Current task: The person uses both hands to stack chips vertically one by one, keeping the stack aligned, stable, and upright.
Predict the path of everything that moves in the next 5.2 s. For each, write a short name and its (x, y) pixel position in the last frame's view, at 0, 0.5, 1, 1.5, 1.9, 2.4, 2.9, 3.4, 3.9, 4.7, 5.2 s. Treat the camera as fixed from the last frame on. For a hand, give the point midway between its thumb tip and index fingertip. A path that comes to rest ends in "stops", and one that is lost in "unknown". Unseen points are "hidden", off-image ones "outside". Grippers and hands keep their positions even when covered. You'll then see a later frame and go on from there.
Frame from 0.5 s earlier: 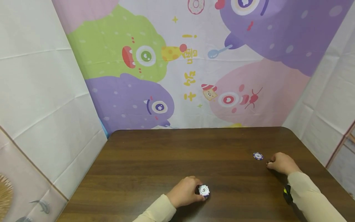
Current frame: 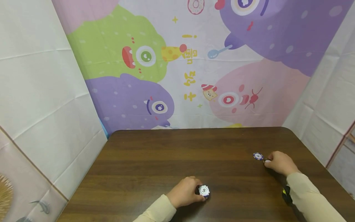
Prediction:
dark brown poker chip: (268, 162) (252, 159) (235, 163) (216, 175) (209, 183) (205, 188) stops
right hand: (261, 161) (246, 157) (228, 161) (211, 172) (205, 180) (201, 184) (200, 187) (200, 187) (201, 184) (228, 150) (242, 146)

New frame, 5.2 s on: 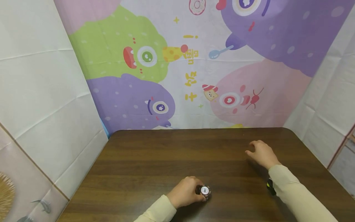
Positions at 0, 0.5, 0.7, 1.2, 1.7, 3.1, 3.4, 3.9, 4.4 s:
purple and white poker chip: hidden hidden hidden (257, 155) (256, 155) (217, 170) (211, 180) (206, 189) (205, 189)
right hand: (243, 146) (248, 152) (249, 153) (251, 154) (250, 154) (212, 169) (206, 178) (202, 186) (201, 188)

